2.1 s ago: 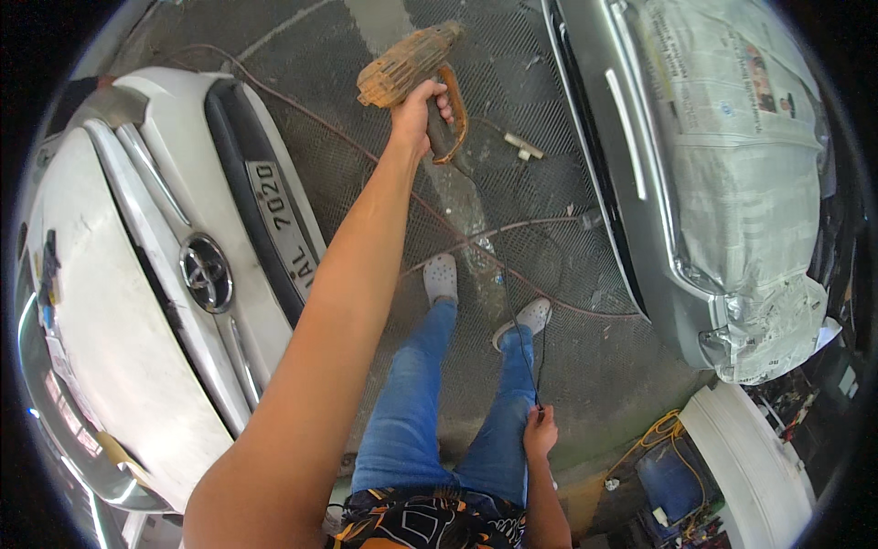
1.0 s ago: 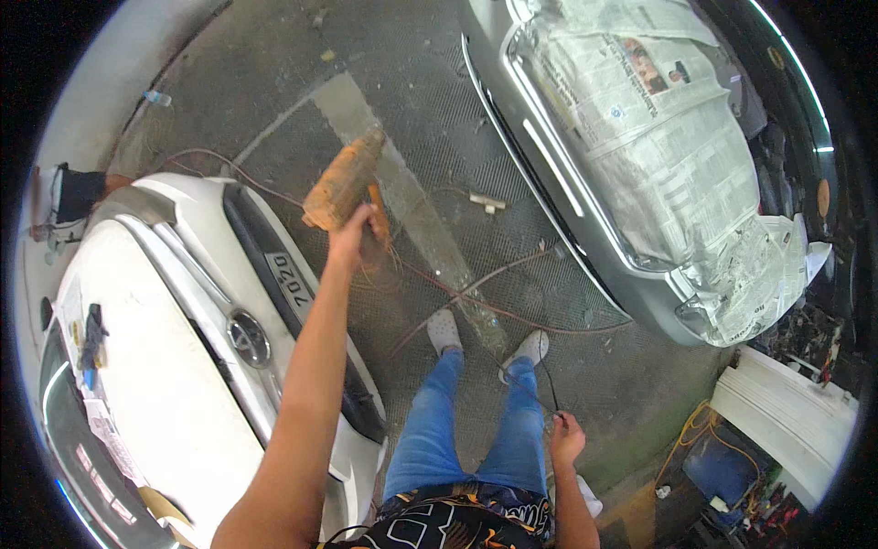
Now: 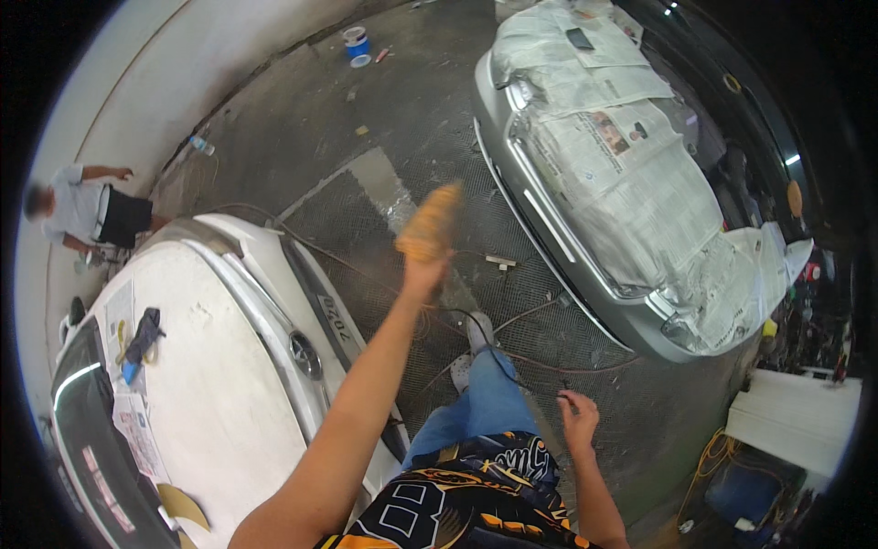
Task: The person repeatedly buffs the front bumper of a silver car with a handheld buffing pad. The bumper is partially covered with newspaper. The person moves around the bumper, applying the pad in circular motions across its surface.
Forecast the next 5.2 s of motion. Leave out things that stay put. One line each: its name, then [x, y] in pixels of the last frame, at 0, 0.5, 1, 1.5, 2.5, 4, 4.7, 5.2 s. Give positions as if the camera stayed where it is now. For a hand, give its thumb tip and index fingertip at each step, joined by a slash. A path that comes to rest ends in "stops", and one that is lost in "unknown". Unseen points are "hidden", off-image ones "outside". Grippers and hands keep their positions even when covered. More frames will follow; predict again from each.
orange heat gun with black cord: [429, 224] [503, 283] [397, 168] [529, 309] [481, 257] [467, 256] [470, 265] [383, 154]
left hand: [447, 250]/[439, 240] [495, 307]/[501, 283] [411, 182]/[411, 187] [524, 319]/[523, 312] [472, 270]/[474, 258] [451, 269]/[455, 260] [449, 278]/[451, 270] [388, 182]/[387, 178]
right hand: [562, 401]/[565, 394] [512, 372]/[517, 364] [477, 352]/[486, 353] [459, 362]/[471, 365] [447, 360]/[459, 361] [442, 335]/[453, 341] [438, 332]/[448, 338] [461, 311]/[468, 321]

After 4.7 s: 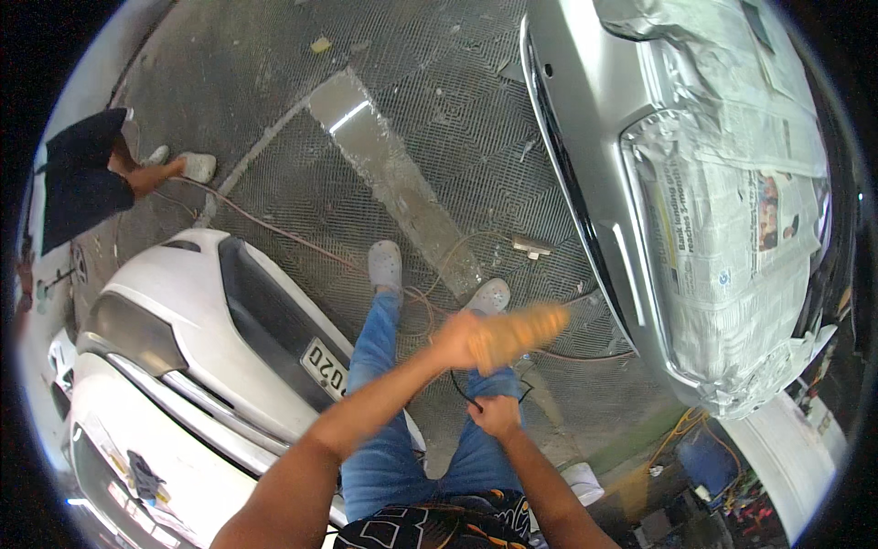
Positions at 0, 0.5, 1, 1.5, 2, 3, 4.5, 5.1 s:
orange heat gun with black cord: [519, 335] [368, 170] [590, 444] [411, 147] [476, 204] outside [593, 404] [450, 150]
left hand: [489, 357]/[489, 336] [386, 237]/[382, 221] [561, 462]/[580, 427] [434, 227]/[418, 178] [431, 250]/[444, 214] [336, 57]/[337, 35] [552, 418]/[576, 386] [452, 231]/[440, 192]
right hand: [468, 405]/[479, 407] [503, 400]/[508, 400] [546, 425]/[549, 425] [563, 425]/[565, 426] [543, 425]/[545, 436] [504, 436]/[513, 431] [479, 438]/[470, 447] [473, 434]/[465, 440]

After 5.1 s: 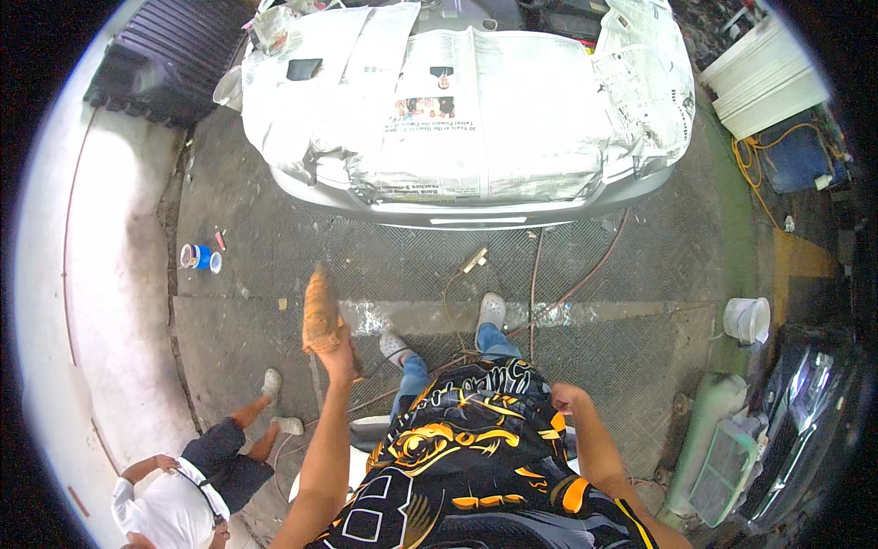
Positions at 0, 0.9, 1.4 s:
orange heat gun with black cord: [321, 312] [327, 322] [273, 349]
left hand: [351, 328]/[337, 322] [354, 333]/[337, 326] [294, 362]/[287, 357]
right hand: [543, 390]/[543, 398] [538, 348]/[539, 368] [449, 382]/[458, 395]

